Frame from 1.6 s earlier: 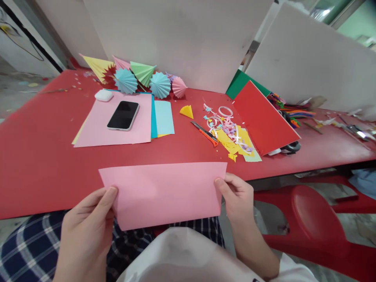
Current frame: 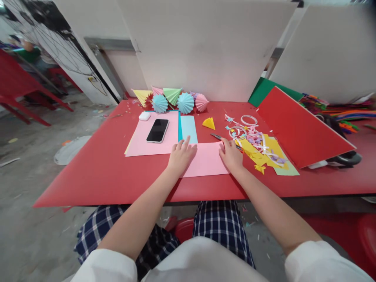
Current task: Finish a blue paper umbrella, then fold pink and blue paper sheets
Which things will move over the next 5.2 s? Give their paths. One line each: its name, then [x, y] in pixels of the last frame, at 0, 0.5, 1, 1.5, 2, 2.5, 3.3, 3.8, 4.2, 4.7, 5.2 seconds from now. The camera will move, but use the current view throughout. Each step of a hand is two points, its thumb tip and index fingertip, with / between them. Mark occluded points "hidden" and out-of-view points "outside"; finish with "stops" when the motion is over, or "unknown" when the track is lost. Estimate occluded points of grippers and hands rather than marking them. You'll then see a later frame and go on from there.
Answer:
left hand: [191, 151]/[195, 146] [206, 158]/[199, 150] [203, 159]/[201, 148] [204, 175]/[200, 158] [214, 199]/[207, 174] [197, 196]/[184, 178] [201, 156]/[199, 147] [206, 182]/[207, 165] [225, 202]/[219, 174] [217, 201]/[206, 173] [184, 194]/[171, 180]
right hand: [222, 148]/[222, 140] [214, 150]/[212, 149] [203, 151]/[201, 146] [202, 154]/[201, 145] [202, 154]/[201, 146] [202, 154]/[201, 146] [204, 152]/[201, 146] stops

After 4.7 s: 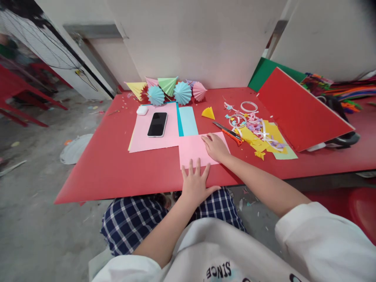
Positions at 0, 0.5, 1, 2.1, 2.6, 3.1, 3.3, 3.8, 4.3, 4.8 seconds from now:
left hand: [220, 187]/[209, 163] [190, 183]/[176, 172] [202, 144]/[202, 136] [203, 145]/[202, 136] [203, 145]/[202, 136] [216, 162]/[218, 154] [225, 184]/[220, 166] [220, 176]/[216, 164] [200, 175]/[200, 166] [186, 178]/[185, 169]
right hand: [206, 142]/[202, 137] [206, 143]/[202, 137] [206, 142]/[202, 136] [210, 174]/[206, 166] [238, 167]/[234, 162] [228, 171]/[222, 163] [225, 170]/[220, 163] [224, 171]/[219, 164] [226, 171]/[220, 163] [233, 167]/[228, 162]

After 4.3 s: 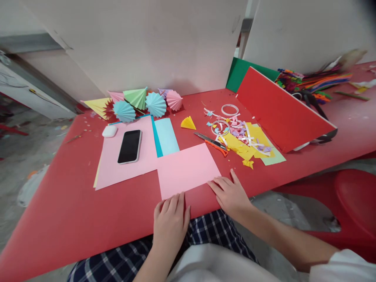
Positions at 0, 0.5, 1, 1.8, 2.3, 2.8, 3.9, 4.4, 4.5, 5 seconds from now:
pink paper sheet: [187, 170] [187, 170] [187, 169] [188, 170] [188, 169] [184, 172] [183, 167] [178, 163] [176, 160] [174, 154]
left hand: [186, 205]/[184, 193] [169, 212]/[167, 200] [182, 202]/[182, 191] [196, 201]/[193, 189] [183, 205]/[182, 194] [164, 201]/[165, 200] [180, 195]/[178, 176] [170, 181]/[170, 183] [166, 173]/[163, 181] [167, 169]/[168, 175]
right hand: [216, 191]/[208, 182] [223, 185]/[216, 179] [215, 192]/[208, 183] [211, 191]/[205, 182] [224, 187]/[218, 177] [211, 182]/[208, 177] [185, 183]/[180, 174] [187, 179]/[188, 176] [187, 169]/[189, 172] [177, 165]/[177, 168]

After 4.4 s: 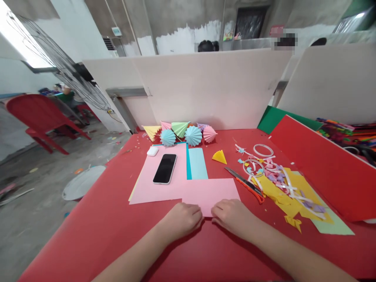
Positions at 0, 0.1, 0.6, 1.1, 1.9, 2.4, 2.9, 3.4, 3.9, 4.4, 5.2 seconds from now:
pink paper sheet: [209, 197] [208, 193] [207, 186] [204, 185] [196, 179] [203, 184] [198, 183] [200, 184] [198, 186] [203, 182] [210, 179]
left hand: [199, 215]/[198, 218] [197, 205]/[193, 213] [198, 200]/[198, 207] [195, 197]/[197, 200] [186, 189]/[189, 191] [197, 197]/[198, 197] [188, 190]/[191, 191] [195, 195]/[198, 194] [205, 200]/[206, 199] [191, 190]/[193, 191] [181, 181]/[180, 172]
right hand: [216, 219]/[218, 215] [218, 206]/[219, 210] [210, 200]/[209, 203] [222, 194]/[219, 196] [231, 182]/[227, 182] [213, 196]/[210, 195] [233, 185]/[230, 187] [219, 193]/[215, 187] [212, 199]/[209, 198] [221, 190]/[219, 192] [233, 184]/[230, 184]

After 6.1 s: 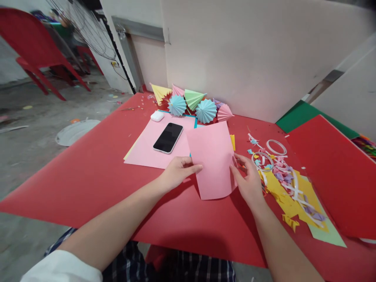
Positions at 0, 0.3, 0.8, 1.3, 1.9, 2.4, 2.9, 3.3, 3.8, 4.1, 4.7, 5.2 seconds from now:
pink paper sheet: [213, 161] [211, 168] [208, 201] [203, 175] [199, 172] [201, 179] [201, 182] stops
left hand: [205, 167]/[204, 166] [205, 169]/[202, 171] [213, 182]/[196, 189] [191, 156]/[181, 166] [170, 153]/[154, 157] [167, 155]/[152, 165] [197, 160]/[199, 158] [197, 161]/[197, 162] [199, 156]/[201, 153] stops
right hand: [232, 166]/[234, 155] [227, 171]/[226, 160] [207, 204]/[217, 162] [243, 160]/[245, 147] [239, 164]/[241, 153] [240, 167]/[241, 154] [237, 176]/[238, 156] [239, 167]/[238, 155] [238, 169]/[235, 160] [238, 171]/[234, 164] [238, 174]/[233, 168] [237, 176]/[235, 168]

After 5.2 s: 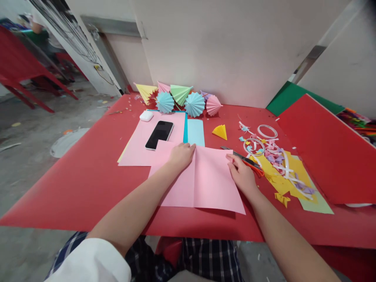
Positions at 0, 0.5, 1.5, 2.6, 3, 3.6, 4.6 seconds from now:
pink paper sheet: [195, 175] [195, 175] [195, 176] [196, 175] [201, 167] stops
right hand: [230, 163]/[227, 156] [231, 165]/[231, 153] [232, 166]/[230, 159] [232, 168]/[231, 164] [235, 157]/[233, 153] [235, 161]/[234, 156] [237, 163]/[237, 163]

